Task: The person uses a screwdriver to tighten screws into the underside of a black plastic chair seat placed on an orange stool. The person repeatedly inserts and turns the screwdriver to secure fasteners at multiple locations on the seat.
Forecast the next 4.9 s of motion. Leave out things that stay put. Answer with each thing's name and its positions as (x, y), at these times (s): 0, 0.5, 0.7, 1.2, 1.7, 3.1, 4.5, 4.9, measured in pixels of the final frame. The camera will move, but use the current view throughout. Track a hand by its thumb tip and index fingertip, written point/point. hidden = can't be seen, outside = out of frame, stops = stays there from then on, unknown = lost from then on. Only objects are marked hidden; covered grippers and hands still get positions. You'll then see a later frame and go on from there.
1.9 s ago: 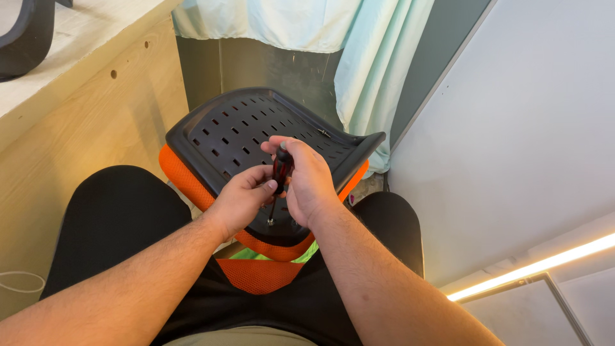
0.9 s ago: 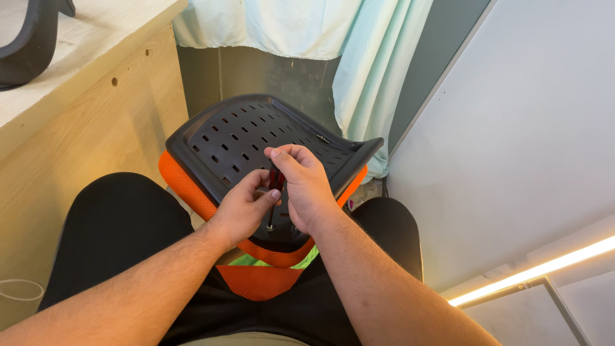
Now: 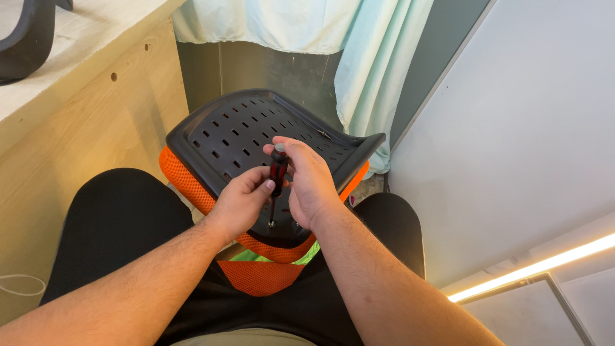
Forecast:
left hand: (274, 183)/(284, 175) (275, 184)/(283, 177) (277, 188)/(277, 176) (277, 189)/(277, 177) (271, 181)/(275, 166) (276, 191)/(286, 184) (277, 190)/(279, 182) (275, 189)/(284, 183)
right hand: (288, 149)/(278, 145) (283, 149)/(279, 148) (279, 149)/(282, 148) (282, 147)/(278, 150) (280, 151)/(268, 146) (279, 171)/(260, 145) (276, 156)/(270, 151) (289, 158)/(276, 150)

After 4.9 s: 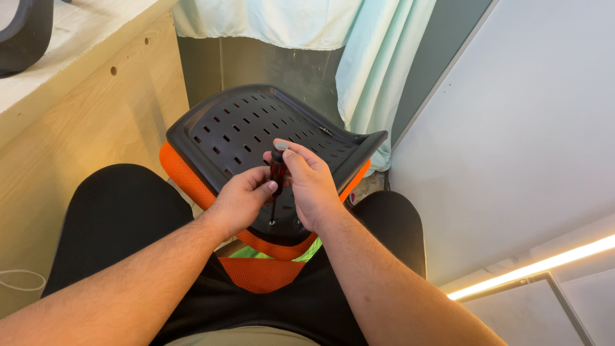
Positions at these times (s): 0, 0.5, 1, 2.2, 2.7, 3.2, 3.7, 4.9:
screwdriver with red and black handle: (277, 174) (273, 174) (248, 180) (253, 173) (252, 175) (250, 179) (249, 179) (249, 202)
small silver screw: (272, 222) (272, 224) (264, 238) stops
left hand: (274, 184)/(284, 179) (280, 191)/(282, 181) (266, 186)/(260, 176) (266, 177)/(265, 162) (265, 180)/(263, 166) (263, 182)/(261, 169) (263, 182)/(261, 168) (265, 210)/(258, 201)
right hand: (289, 153)/(276, 145) (283, 149)/(272, 148) (275, 175)/(278, 167) (303, 154)/(318, 141) (311, 150)/(322, 139) (315, 147)/(325, 138) (322, 154)/(323, 152) (258, 197)/(250, 190)

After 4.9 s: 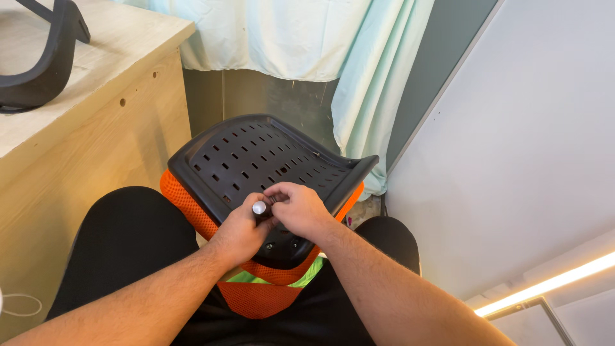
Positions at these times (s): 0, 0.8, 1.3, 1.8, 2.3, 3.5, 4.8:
screwdriver with red and black handle: (262, 210) (281, 217) (307, 196) (316, 194) (315, 190) (325, 162) (301, 170)
left hand: (278, 218)/(271, 208) (271, 212)/(275, 208) (274, 195)/(276, 199) (292, 217)/(292, 216) (293, 220)/(295, 217) (300, 218)/(295, 216) (299, 222)/(291, 222)
right hand: (271, 205)/(264, 196) (271, 226)/(268, 207) (292, 198)/(297, 187) (302, 195)/(307, 181) (302, 191)/(308, 182) (315, 159)/(325, 126) (305, 144)/(293, 109)

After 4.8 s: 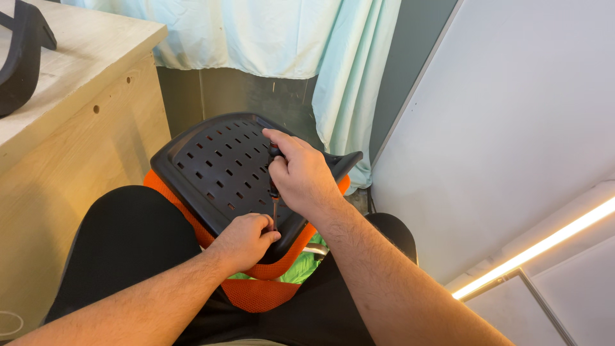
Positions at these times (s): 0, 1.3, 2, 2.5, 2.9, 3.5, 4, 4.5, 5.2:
left hand: (277, 236)/(269, 238) (270, 236)/(272, 235) (278, 203)/(284, 198) (273, 196)/(278, 189) (270, 194)/(284, 188) (270, 196)/(282, 191) (272, 196)/(287, 196) (273, 196)/(286, 195) (275, 197)/(281, 190)
right hand: (275, 153)/(262, 122) (273, 150)/(262, 129) (280, 146)/(262, 142) (268, 154)/(271, 145) (286, 151)/(273, 149) (287, 153)/(271, 156) (292, 158)/(272, 161) (289, 158)/(271, 160) (278, 159)/(275, 160)

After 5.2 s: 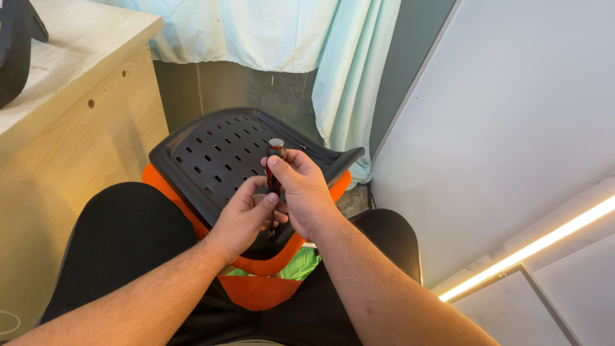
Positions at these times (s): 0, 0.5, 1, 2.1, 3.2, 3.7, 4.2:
right hand: (276, 155)/(273, 155) (282, 157)/(273, 157) (275, 156)/(273, 132) (281, 159)/(273, 149) (287, 160)/(274, 152) (275, 164)/(275, 153) (277, 165)/(280, 155)

